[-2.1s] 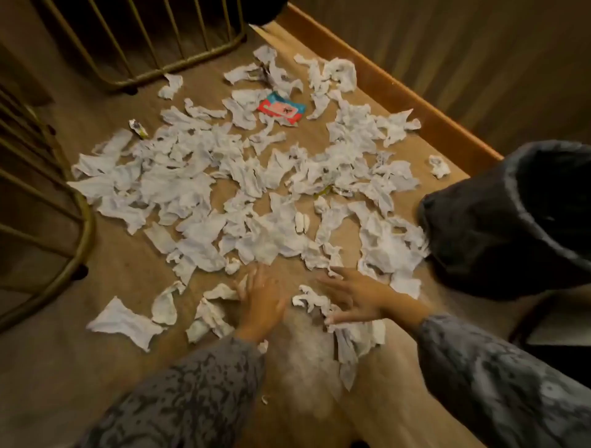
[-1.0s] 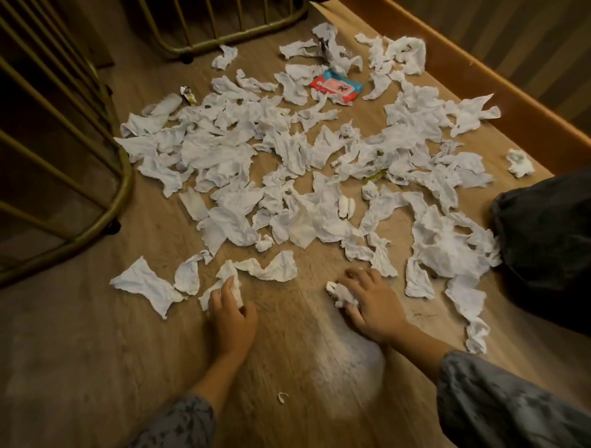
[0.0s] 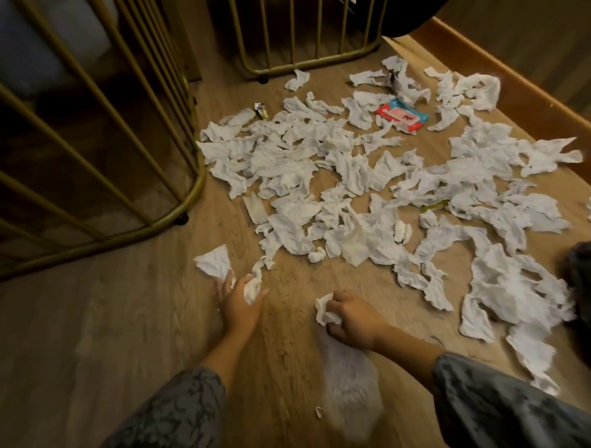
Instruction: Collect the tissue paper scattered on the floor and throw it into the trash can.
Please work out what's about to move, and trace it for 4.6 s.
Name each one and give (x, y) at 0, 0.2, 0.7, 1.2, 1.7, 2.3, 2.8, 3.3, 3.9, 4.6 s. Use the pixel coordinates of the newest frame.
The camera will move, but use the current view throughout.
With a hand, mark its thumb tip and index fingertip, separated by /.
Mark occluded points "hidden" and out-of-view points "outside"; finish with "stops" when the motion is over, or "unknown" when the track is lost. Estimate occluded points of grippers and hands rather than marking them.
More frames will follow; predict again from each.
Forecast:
crumpled white tissue bunch: (238, 285) (284, 305) (558, 230) outside hidden hidden hidden hidden hidden hidden
crumpled white tissue bunch: (327, 310) (361, 309) outside outside outside hidden hidden hidden hidden hidden
crumpled white tissue bunch: (423, 277) (423, 277) (423, 277) (423, 277) (423, 277) (423, 277) (430, 294) (398, 300) (391, 303) (382, 275)
crumpled white tissue bunch: (513, 291) (513, 291) (513, 291) (513, 291) (513, 291) (513, 291) (511, 295) (525, 300) (479, 297) (438, 303)
left hand: (264, 287)/(255, 279) (291, 318)/(291, 315) (544, 245)/(544, 243) outside outside (464, 276)/(426, 236) (443, 298)/(456, 296) (393, 283)/(388, 290) (400, 309)/(406, 296) (398, 278)/(396, 281)
right hand: (326, 326)/(328, 316) (362, 321)/(368, 315) outside outside outside (513, 344)/(553, 314) (455, 330)/(466, 324) (509, 340)/(506, 322) (453, 318)/(459, 325) (431, 314)/(439, 310)

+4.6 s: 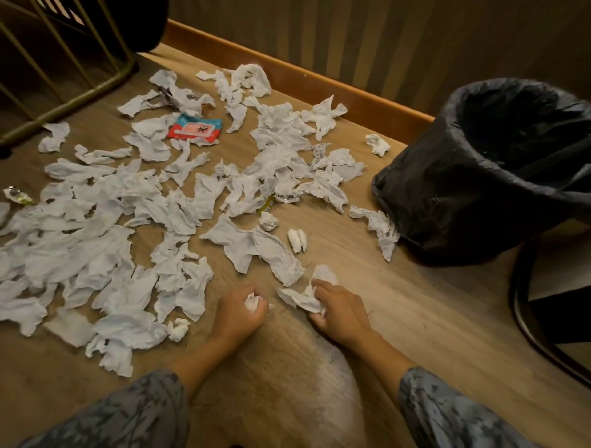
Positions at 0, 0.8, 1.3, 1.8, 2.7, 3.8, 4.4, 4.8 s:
crumpled white tissue bunch: (253, 302) (463, 92) (532, 146) hidden hidden hidden hidden hidden
crumpled white tissue bunch: (309, 294) outside outside (569, 170) hidden hidden hidden hidden
crumpled white tissue bunch: (125, 334) (125, 334) (125, 334) (125, 334) (125, 334) (103, 310) (140, 343) (132, 277)
crumpled white tissue bunch: (254, 248) (254, 248) (254, 248) (254, 248) (254, 248) (179, 256) (196, 318) (185, 267)
left hand: (263, 300)/(263, 305) (485, 32)/(468, 89) (564, 89)/(534, 81) (368, 141)/(373, 136) (157, 323)/(125, 305) (113, 314)/(103, 328) (157, 349)/(150, 335) (153, 277)/(143, 273)
right hand: (308, 310)/(313, 299) (557, 55)/(585, 101) outside/(590, 100) (428, 112)/(409, 115) (232, 256)/(265, 229) (211, 264)/(208, 256) (179, 338)/(187, 331) (192, 259)/(201, 261)

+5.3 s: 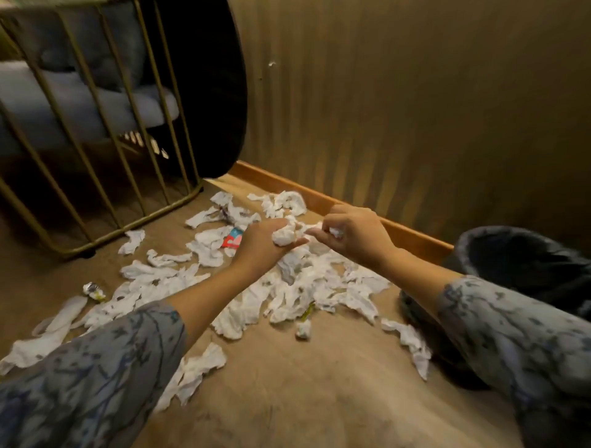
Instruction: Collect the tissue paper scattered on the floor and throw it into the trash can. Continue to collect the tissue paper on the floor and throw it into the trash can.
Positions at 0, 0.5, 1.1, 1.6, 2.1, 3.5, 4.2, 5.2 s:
crumpled white tissue bunch: (287, 234) (470, 207) hidden hidden hidden hidden hidden hidden
crumpled white tissue bunch: (328, 231) (522, 221) (525, 291) hidden hidden hidden hidden hidden
crumpled white tissue bunch: (291, 297) (291, 297) (291, 297) (291, 297) (299, 317) (305, 344) (334, 270) (508, 277)
crumpled white tissue bunch: (413, 344) (413, 344) (413, 344) (413, 344) (378, 350) (344, 332) (387, 275) (528, 295)
left hand: (308, 237)/(294, 234) (447, 187)/(459, 201) (456, 230)/(449, 220) (334, 307)/(326, 292) (317, 325)/(306, 324) (311, 346)/(304, 324) (338, 275)/(340, 269) (491, 227)/(487, 217)
right hand: (311, 227)/(324, 235) (574, 195)/(541, 216) (524, 234)/(524, 230) (399, 314)/(406, 303) (377, 353)/(377, 353) (338, 336)/(338, 326) (372, 265)/(381, 271) (562, 233)/(551, 233)

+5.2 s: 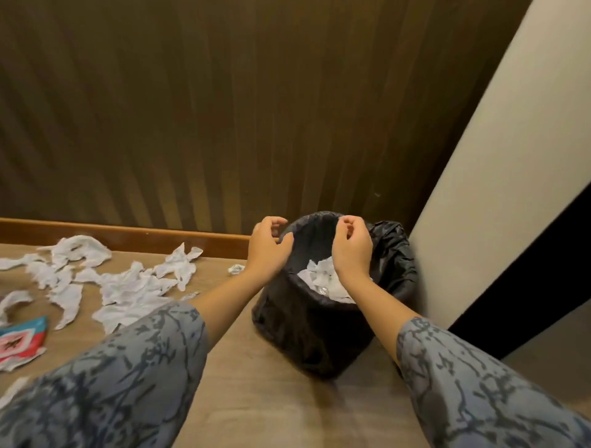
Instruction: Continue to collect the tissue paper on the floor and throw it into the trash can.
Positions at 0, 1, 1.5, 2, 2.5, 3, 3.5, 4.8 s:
crumpled white tissue bunch: hidden outside outside outside outside outside outside (310, 268)
crumpled white tissue bunch: (34, 436) (34, 436) outside outside outside (64, 407) (28, 370) (331, 284)
left hand: (291, 231)/(285, 221) outside outside outside outside outside outside (299, 243)/(291, 219)
right hand: (342, 221)/(335, 222) outside outside outside outside (46, 424)/(25, 398) outside (312, 214)/(316, 212)

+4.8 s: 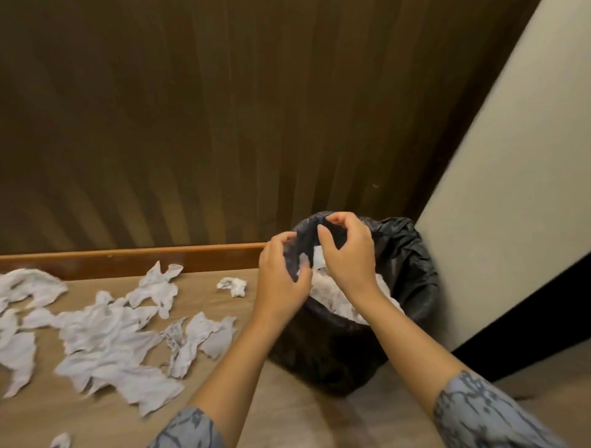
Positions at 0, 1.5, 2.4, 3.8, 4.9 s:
crumpled white tissue bunch: (111, 346) (102, 372) outside outside (128, 364)
crumpled white tissue bunch: (199, 337) (211, 297) (154, 394) (179, 372) (174, 342)
left hand: (310, 259)/(297, 232) (93, 375)/(91, 376) outside outside (137, 364)/(137, 350)
right hand: (322, 224)/(326, 221) (196, 303)/(193, 296) (137, 409)/(143, 393) (191, 369)/(172, 357) (175, 342)/(159, 336)

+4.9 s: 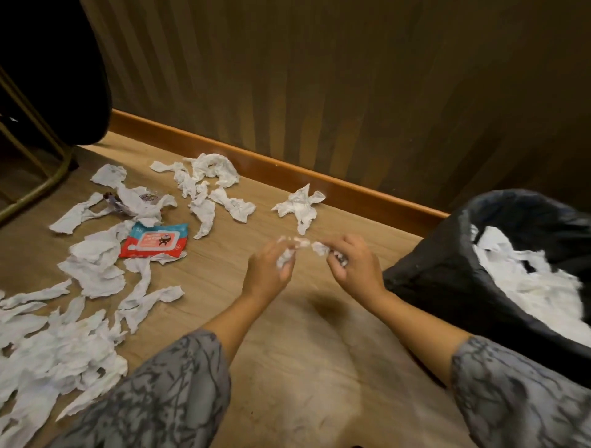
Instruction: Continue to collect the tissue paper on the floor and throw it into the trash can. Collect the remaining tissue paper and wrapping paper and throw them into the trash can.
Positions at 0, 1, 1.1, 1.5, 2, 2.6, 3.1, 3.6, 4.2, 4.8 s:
crumpled white tissue bunch: (288, 251) (546, 261) (546, 261) (546, 261) hidden hidden hidden hidden hidden hidden
crumpled white tissue bunch: (330, 252) outside outside outside hidden hidden hidden hidden hidden hidden
crumpled white tissue bunch: (65, 356) (65, 356) (65, 356) (65, 356) (65, 356) (65, 356) (60, 383) (105, 411) (139, 363) (216, 319)
left hand: (293, 255)/(296, 244) (537, 197)/(524, 197) (497, 184)/(486, 183) (274, 192)/(270, 186) outside outside outside outside outside outside/(59, 422)
right hand: (329, 252)/(318, 242) (587, 229)/(582, 205) (540, 203)/(530, 184) (289, 193)/(287, 191) (47, 276)/(44, 288) outside outside (76, 437)/(53, 433) (90, 350)/(83, 352) (184, 350)/(203, 313)

